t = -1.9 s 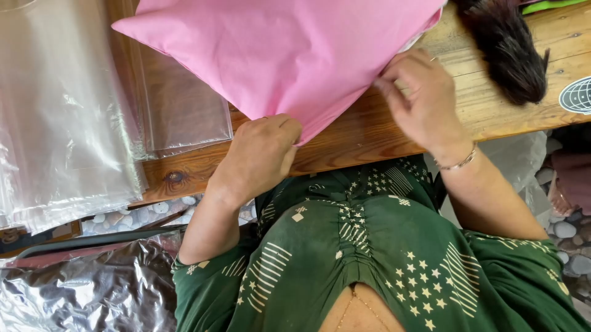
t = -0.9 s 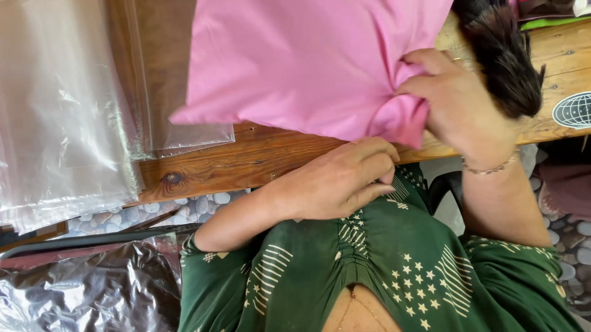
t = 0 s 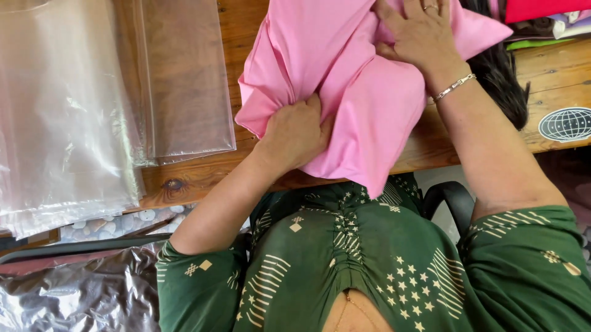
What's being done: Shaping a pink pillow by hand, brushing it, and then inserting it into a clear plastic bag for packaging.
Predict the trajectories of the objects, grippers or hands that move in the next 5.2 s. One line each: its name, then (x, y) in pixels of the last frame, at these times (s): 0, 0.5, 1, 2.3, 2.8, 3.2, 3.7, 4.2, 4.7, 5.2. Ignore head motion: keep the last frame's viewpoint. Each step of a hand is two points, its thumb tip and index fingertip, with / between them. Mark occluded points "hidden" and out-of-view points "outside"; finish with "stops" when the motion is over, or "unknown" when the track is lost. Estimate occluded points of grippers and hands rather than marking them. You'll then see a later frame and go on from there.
pink pillow: (346, 74) (362, 77) (355, 79) (343, 60) (339, 66) (350, 59) (360, 77) (365, 69) stops
left hand: (330, 113)/(315, 107) (363, 141)/(336, 122) (359, 90)/(326, 27) (321, 74)/(304, 59) (357, 84)/(326, 7) (325, 49)/(310, 66) (343, 62)/(338, 19) (343, 80)/outside (359, 93)/(348, 66) (344, 80)/outside
right hand: (373, 47)/outside (413, 40)/(424, 8) (368, 153)/(350, 81) (395, 68)/(396, 42) (361, 123)/(353, 49) (387, 44)/(384, 32) (376, 120)/(375, 97) (440, 92)/(468, 25) (375, 91)/(386, 61) (397, 42)/outside

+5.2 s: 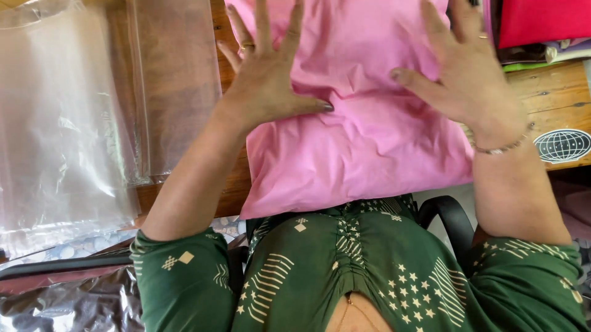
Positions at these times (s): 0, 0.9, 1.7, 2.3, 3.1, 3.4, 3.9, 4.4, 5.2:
pink pillow: (356, 97) (353, 113) (338, 97) (356, 101) (357, 103) (348, 96) (354, 108) (362, 86) (370, 80)
left hand: (337, 107)/(303, 2) (337, 87)/outside (346, 129)/(315, 41) (355, 75)/(328, 102) (306, 89)/(291, 69) (354, 74)/(327, 10) (342, 67)/(328, 68) (360, 79)/(335, 24) (351, 138)/(355, 133)
right hand: (389, 73)/(418, 4) (407, 162)/(446, 66) (352, 139)/(373, 58) (380, 84)/(401, 89) (484, 97)/(477, 68) (370, 69)/outside (372, 51)/(398, 57) (365, 134)/(374, 115) (411, 143)/(424, 132)

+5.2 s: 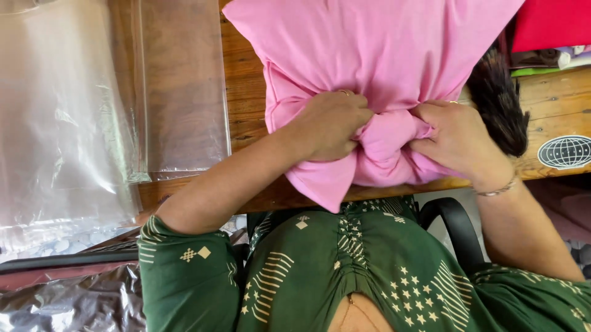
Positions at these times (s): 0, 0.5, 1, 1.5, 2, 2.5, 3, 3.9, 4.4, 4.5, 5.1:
pink pillow: (374, 78) (356, 92) (413, 54) (361, 75) (364, 102) (350, 91) (355, 115) (372, 119) (354, 127) (360, 124) (360, 109)
left hand: (353, 138)/(358, 133) (301, 54)/(266, 42) (276, 50)/(303, 30) (356, 149)/(345, 40) (354, 130)/(320, 128) (356, 85)/outside (352, 85)/(301, 45) (356, 86)/(346, 40) (344, 105)/(328, 69) (347, 105)/(313, 72) (348, 114)/(327, 52)
right hand: (414, 143)/(428, 133) (412, 43)/(428, 47) (545, 32)/(526, 20) (383, 149)/(394, 44) (381, 140)/(402, 128) (364, 71)/outside (376, 93)/(406, 12) (349, 144)/(364, 95) (361, 114)/(357, 94) (394, 55)/(401, 57) (341, 124)/(341, 74)

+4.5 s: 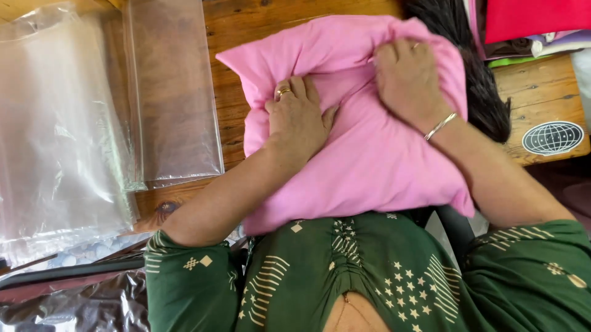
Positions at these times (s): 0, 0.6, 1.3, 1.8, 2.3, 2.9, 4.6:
pink pillow: (351, 124) (348, 109) (333, 108) (351, 105) (339, 87) (340, 89) (365, 94)
left hand: (337, 107)/(303, 78) (337, 114)/(314, 58) (344, 120)/(324, 65) (299, 74)/(293, 80) (340, 95)/(291, 53) (334, 136)/(317, 74) (286, 55)/(279, 55)
right hand: (379, 58)/(386, 60) (330, 123)/(328, 77) (308, 85)/(317, 41) (408, 92)/(424, 79) unknown

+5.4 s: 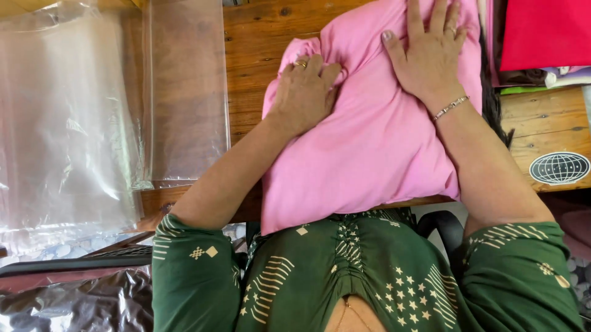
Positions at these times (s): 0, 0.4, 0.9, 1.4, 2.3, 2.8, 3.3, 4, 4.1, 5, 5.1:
pink pillow: (369, 115) (362, 123) (362, 112) (360, 107) (365, 92) (357, 101) (361, 118) (353, 110) (344, 111) (339, 103) (340, 104)
dark feather duster: (491, 101) (491, 101) (491, 101) (491, 101) (491, 101) (491, 101) (491, 101) (528, 136) (469, 69) (359, 27) (400, 25)
left hand: (335, 93)/(333, 69) (334, 101)/(337, 89) (316, 65)/(310, 50) (361, 160)/(345, 101) (380, 163)/(376, 107) (312, 56)/(271, 13) (353, 130)/(340, 73) (342, 126)/(334, 50) (365, 132)/(347, 79) (381, 184)/(380, 132) (384, 186)/(384, 134)
right hand: (382, 36)/outside (378, 37)/(391, 22) (392, 52)/(412, 35) (357, 176)/(377, 115) (363, 59)/(369, 20) (425, 17)/(443, 17) (398, 94)/(403, 57) (552, 99)/(543, 112) (497, 123)/(497, 105) (426, 39)/(408, 21) (455, 33)/(442, 14)

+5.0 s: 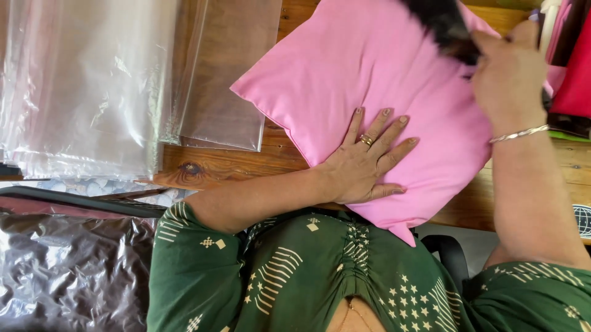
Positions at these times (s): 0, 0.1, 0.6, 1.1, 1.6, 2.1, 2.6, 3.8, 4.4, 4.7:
pink pillow: (383, 101) (384, 103) (385, 104) (405, 103) (403, 104) (408, 107) (409, 113) (397, 109) (392, 108) (391, 110)
dark feather duster: (443, 23) (484, 29) (519, 49) (526, 71) (509, 65) (534, 81) (522, 59) (417, 102) (521, 89) (525, 92)
left hand: (403, 191)/(417, 139) (406, 194)/(420, 142) (422, 157)/(416, 117) (382, 69)/(354, 36) (409, 103)/(395, 49) (405, 73)/(367, 65) (341, 46)/(372, 15) (397, 134)/(386, 85) (388, 135)/(389, 88) (389, 136)/(393, 86)
right hand: (482, 61)/(469, 39) (513, 61)/(505, 40) (535, 105)/(535, 75) (541, 138)/(544, 107) (530, 121)/(529, 92) (539, 138)/(542, 113) (527, 106)/(545, 91) (469, 164)/(458, 141) (510, 123)/(522, 112) (463, 123)/(490, 127)

